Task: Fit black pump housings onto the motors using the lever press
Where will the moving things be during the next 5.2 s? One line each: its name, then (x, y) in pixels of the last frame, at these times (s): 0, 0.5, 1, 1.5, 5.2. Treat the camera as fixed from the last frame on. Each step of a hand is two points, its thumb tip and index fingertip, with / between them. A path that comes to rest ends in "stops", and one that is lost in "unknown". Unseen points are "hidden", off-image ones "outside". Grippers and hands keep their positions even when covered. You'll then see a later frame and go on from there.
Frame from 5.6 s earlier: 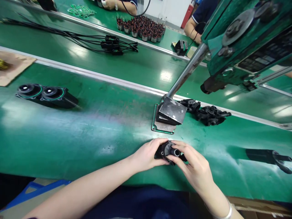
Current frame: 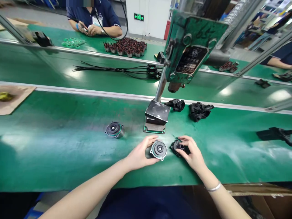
black motor with green seal: (158, 150) (155, 152) (155, 153) (156, 154) (163, 139)
black pump housing: (179, 147) (172, 149) (170, 153) (171, 155) (171, 137)
left hand: (160, 162)/(159, 138) (161, 162)/(159, 139) (160, 161)/(159, 139) (159, 161)/(159, 138) (171, 157)/(168, 135)
right hand: (177, 149)/(180, 145) (166, 149)/(167, 141) (159, 152)/(160, 144) (159, 153)/(161, 145) unknown

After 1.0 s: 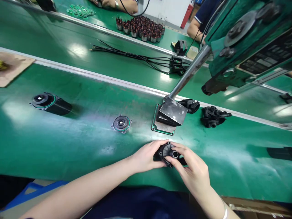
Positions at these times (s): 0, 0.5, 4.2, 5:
black motor with green seal: (160, 154) (160, 155) (167, 139) (266, 159)
black motor with green seal: (122, 124) (122, 124) (122, 124) (142, 136)
black pump housing: (172, 153) (172, 155) (176, 137) (286, 164)
left hand: (168, 167)/(170, 142) (167, 166)/(169, 142) (185, 168)/(186, 143) (144, 144)/(152, 126)

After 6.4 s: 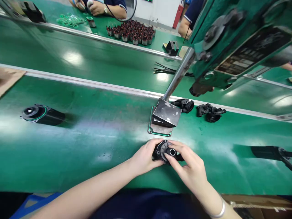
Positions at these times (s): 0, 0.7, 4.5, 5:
black motor with green seal: (158, 152) (159, 154) (163, 154) (208, 150)
black motor with green seal: (42, 114) (42, 114) (42, 114) (78, 122)
black motor with green seal: hidden hidden outside (37, 127)
black pump housing: (170, 151) (172, 155) (171, 154) (216, 151)
left hand: (164, 161)/(164, 141) (165, 161)/(165, 141) (172, 180)/(177, 156) (77, 122)/(62, 99)
right hand: (169, 157)/(169, 148) (168, 158)/(168, 148) (184, 188)/(182, 178) unknown

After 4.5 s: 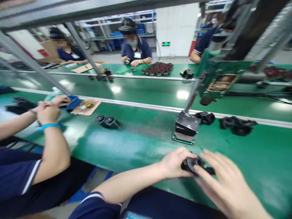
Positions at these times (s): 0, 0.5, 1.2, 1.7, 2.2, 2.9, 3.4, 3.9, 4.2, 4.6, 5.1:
black motor with green seal: (188, 165) (243, 166) outside outside outside outside outside outside outside outside hidden
black motor with green seal: (111, 123) (128, 127) (155, 135) (180, 152) (180, 151) (180, 151) (180, 151) (180, 151) (183, 153) (181, 152) (178, 153)
black motor with green seal: (100, 120) (122, 122) (145, 124) stops
black pump housing: (197, 166) (257, 168) outside outside outside outside outside outside outside hidden hidden
black pump housing: hidden hidden (208, 117) (224, 144) (210, 154) (211, 153) (214, 154) (225, 161) (206, 152) (193, 151) (187, 150)
left hand: (196, 177)/(198, 155) (128, 125)/(123, 111) (159, 144)/(160, 133) (187, 167)/(185, 146) (189, 132)/(195, 115) (189, 130)/(193, 117) (195, 128)/(194, 118) unknown

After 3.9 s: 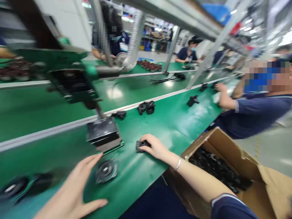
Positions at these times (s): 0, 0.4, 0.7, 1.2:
black motor with green seal: (106, 171) (105, 174) (101, 177) (99, 181)
black pump housing: (142, 146) (129, 150) (109, 168) (102, 172)
right hand: (135, 152)/(136, 145) (129, 151)/(132, 146) (109, 167)/(111, 159) (104, 178)/(100, 171)

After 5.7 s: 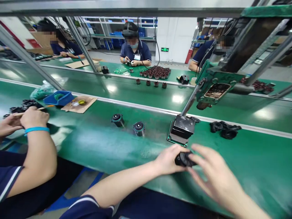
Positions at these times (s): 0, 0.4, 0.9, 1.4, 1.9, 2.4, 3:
black motor with green seal: (180, 159) (215, 152) (267, 161) outside outside hidden hidden
black motor with green seal: (139, 129) (139, 129) (148, 136) (176, 151) (179, 154) (175, 154) (173, 153)
black pump housing: (188, 159) (224, 155) outside outside hidden hidden hidden
black pump housing: hidden hidden (229, 133) (225, 143) (211, 160) (190, 156) (184, 157)
left hand: (190, 172)/(190, 151) (162, 146)/(158, 128) (151, 141)/(150, 128) (179, 162)/(177, 145) stops
right hand: (190, 172)/(189, 158) (216, 161)/(221, 154) outside (228, 144)/(228, 140) (210, 161)/(218, 154) (188, 154)/(193, 152) (178, 156)/(182, 150)

